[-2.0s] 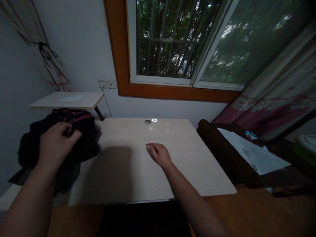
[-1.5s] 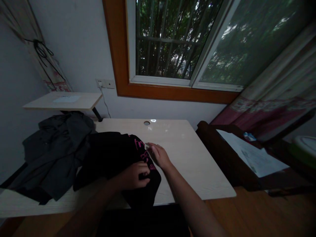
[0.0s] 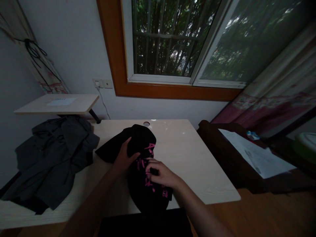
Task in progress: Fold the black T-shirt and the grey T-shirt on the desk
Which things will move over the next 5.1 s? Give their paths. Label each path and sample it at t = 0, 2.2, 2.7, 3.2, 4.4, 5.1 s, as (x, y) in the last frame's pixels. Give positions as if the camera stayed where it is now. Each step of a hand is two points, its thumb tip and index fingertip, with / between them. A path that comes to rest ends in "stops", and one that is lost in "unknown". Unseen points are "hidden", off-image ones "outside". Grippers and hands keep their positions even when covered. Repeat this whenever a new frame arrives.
black T-shirt with pink lettering: (141, 165) (146, 158) (139, 156) (138, 158) (137, 150) (139, 148)
right hand: (148, 175)/(148, 175) (193, 129)/(193, 128) (176, 128)/(180, 121) (154, 164)/(150, 158) (165, 151)/(162, 151) (169, 154)/(171, 157)

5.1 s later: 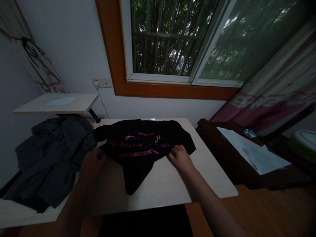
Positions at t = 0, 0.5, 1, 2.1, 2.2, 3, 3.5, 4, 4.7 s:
black T-shirt with pink lettering: (140, 146) (141, 145) (142, 147) (141, 165) (141, 165) (141, 177) (142, 179) (143, 182) (143, 183)
grey T-shirt: (52, 160) (52, 160) (52, 160) (52, 160) (52, 160) (52, 160) (52, 160) (53, 154) (48, 149)
left hand: (104, 155)/(103, 155) (130, 161)/(128, 148) (124, 155)/(117, 143) (120, 161)/(122, 149) (119, 162)/(121, 152) (117, 162)/(119, 157) (121, 167)/(123, 166) (87, 152)/(88, 142) (83, 152)/(85, 142)
right hand: (169, 152)/(171, 155) (154, 159)/(152, 148) (166, 151)/(165, 147) (162, 159)/(157, 151) (165, 160)/(159, 156) (163, 154)/(161, 155) (169, 153)/(170, 159) (172, 159)/(176, 168) (173, 158)/(177, 168)

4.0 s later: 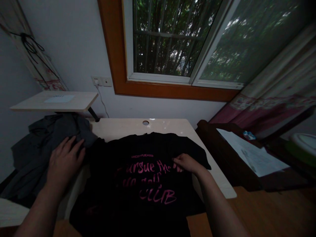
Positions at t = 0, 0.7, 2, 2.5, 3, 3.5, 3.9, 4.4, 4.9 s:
grey T-shirt: (49, 153) (45, 148) (46, 152) stops
right hand: (171, 160)/(175, 169) (172, 159)/(176, 169) (165, 139)/(165, 137) (172, 133)/(171, 134) (164, 131)/(162, 128) (148, 143)/(147, 137) (161, 143)/(159, 138) (182, 139)/(179, 137) (187, 143)/(188, 142)

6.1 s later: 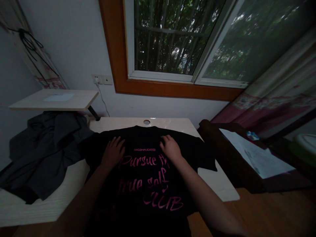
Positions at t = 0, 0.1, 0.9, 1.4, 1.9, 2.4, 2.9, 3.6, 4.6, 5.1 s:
left hand: (123, 148)/(124, 141) (122, 147)/(122, 140) (110, 150)/(111, 143) (125, 141)/(126, 135) (130, 137)/(129, 130) (122, 142)/(122, 135) (97, 144)/(96, 137) (78, 139)/(75, 137) (96, 147)/(91, 144) (68, 164)/(67, 157)
right hand: (162, 142)/(162, 138) (158, 144)/(157, 140) (166, 146)/(167, 141) (147, 138)/(148, 133) (143, 135)/(144, 130) (153, 138)/(151, 133) (165, 143)/(162, 138) stops

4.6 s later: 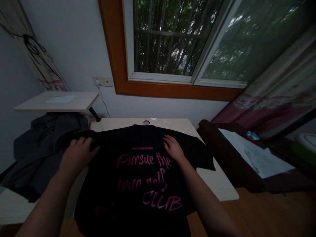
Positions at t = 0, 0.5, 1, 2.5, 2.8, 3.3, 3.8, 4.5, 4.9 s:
left hand: (97, 147)/(92, 144) (70, 163)/(69, 157) unknown

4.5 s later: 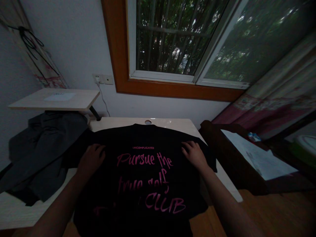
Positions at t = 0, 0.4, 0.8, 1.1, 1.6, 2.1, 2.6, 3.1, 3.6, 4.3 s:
black T-shirt with pink lettering: (143, 178) (144, 178) (143, 177) (143, 173) (142, 167) (142, 165) (142, 166) (142, 165) (141, 161) (141, 157)
left hand: (104, 152)/(106, 147) (104, 149)/(102, 147) (104, 146)/(103, 148) (105, 142)/(104, 143) (107, 135)/(107, 135) (108, 133)/(107, 133) (103, 151)/(104, 146) (105, 152)/(106, 145) (107, 143)/(109, 136) (108, 137)/(110, 131)
right hand: (184, 148)/(183, 143) (182, 144)/(184, 144) (181, 142)/(183, 143) (180, 139)/(181, 140) (177, 132)/(178, 132) (176, 130)/(177, 130) (183, 144)/(183, 142) (183, 143)/(182, 144) (180, 135)/(180, 136) (179, 131)/(177, 129)

